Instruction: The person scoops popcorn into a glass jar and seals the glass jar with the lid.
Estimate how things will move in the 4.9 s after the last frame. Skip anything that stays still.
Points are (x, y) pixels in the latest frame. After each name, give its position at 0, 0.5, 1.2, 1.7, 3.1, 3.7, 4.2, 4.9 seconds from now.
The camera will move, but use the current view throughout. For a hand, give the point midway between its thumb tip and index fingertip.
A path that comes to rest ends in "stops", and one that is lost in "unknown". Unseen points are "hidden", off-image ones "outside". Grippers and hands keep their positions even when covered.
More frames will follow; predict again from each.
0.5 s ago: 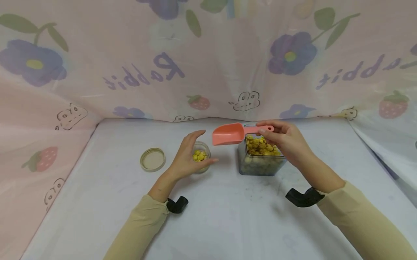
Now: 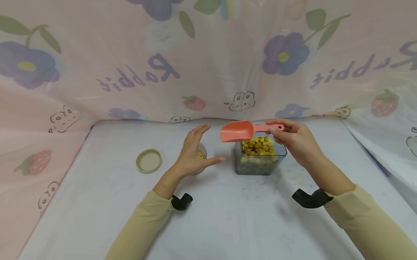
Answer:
pink plastic scoop: (246, 130) (261, 130) (277, 128) (278, 129) (281, 128) (278, 130) (269, 138) (269, 140)
left hand: (218, 143) (228, 142) (243, 141) (250, 138) stops
right hand: (270, 125) (286, 126) (303, 125) (304, 126) (298, 121) (294, 122) (287, 130) (286, 135)

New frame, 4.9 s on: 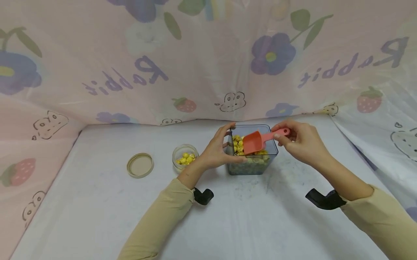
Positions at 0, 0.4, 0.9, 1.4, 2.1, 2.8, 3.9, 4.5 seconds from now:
pink plastic scoop: (259, 140) (258, 143) (257, 146) (253, 146) (258, 143) (260, 142) (251, 132) (232, 132)
left hand: (243, 141) (243, 140) (243, 140) (243, 140) (243, 140) (243, 140) (219, 139) (200, 140)
right hand: (276, 134) (275, 136) (274, 138) (271, 139) (280, 139) (282, 139) (273, 130) (254, 127)

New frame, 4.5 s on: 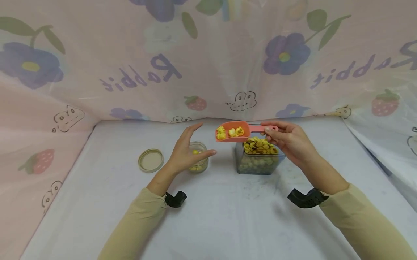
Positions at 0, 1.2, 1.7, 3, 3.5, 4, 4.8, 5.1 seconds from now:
pink plastic scoop: (243, 131) (219, 135) (216, 136) (214, 141) (217, 139) (228, 133) (253, 128) (260, 131)
left hand: (211, 138) (195, 151) (195, 154) (195, 155) (196, 154) (201, 149) (219, 142) (225, 142)
right hand: (266, 127) (239, 128) (235, 130) (232, 134) (236, 133) (248, 128) (278, 125) (284, 128)

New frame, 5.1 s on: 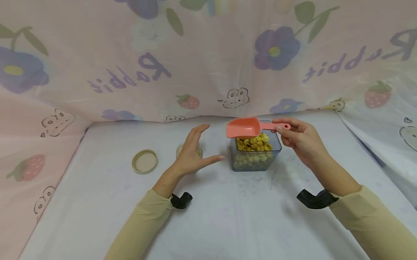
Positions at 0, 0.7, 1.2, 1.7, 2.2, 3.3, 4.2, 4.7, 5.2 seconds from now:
pink plastic scoop: (252, 128) (265, 131) (269, 128) (270, 128) (273, 126) (263, 133) stops
left hand: (217, 141) (230, 141) (239, 141) (244, 137) stops
right hand: (276, 125) (290, 127) (292, 124) (293, 122) (294, 118) (281, 125) (281, 127) stops

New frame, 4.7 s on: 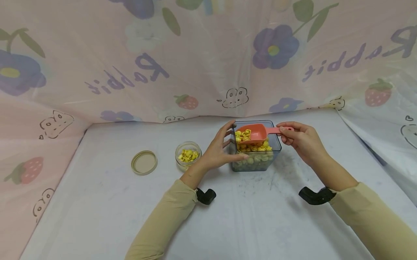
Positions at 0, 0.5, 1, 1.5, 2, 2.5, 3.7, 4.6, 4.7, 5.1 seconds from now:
pink plastic scoop: (260, 132) (261, 132) (263, 130) (259, 126) (250, 125) (236, 125) (210, 133) (207, 138) stops
left hand: (243, 137) (243, 138) (241, 138) (227, 134) (217, 134) (203, 136) (188, 148) (187, 152) stops
right hand: (280, 127) (282, 128) (284, 126) (281, 121) (272, 118) (257, 118) (231, 125) (226, 130) stops

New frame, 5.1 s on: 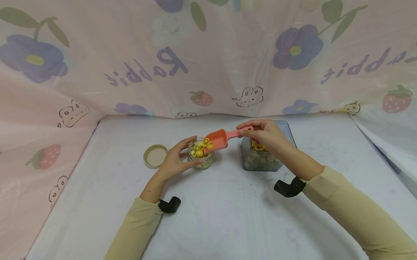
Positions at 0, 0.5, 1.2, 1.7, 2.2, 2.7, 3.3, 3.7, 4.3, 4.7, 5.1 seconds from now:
pink plastic scoop: (222, 137) (223, 139) (225, 133) (235, 127) (251, 128) (266, 129) (279, 131) (285, 131) stops
left hand: (200, 150) (201, 150) (202, 148) (208, 143) (217, 141) (224, 140) (238, 139) (247, 140) (256, 138) stops
right hand: (240, 130) (241, 130) (246, 126) (257, 122) (276, 124) (294, 127) (307, 129) (313, 127) (313, 121) (306, 120) (299, 122)

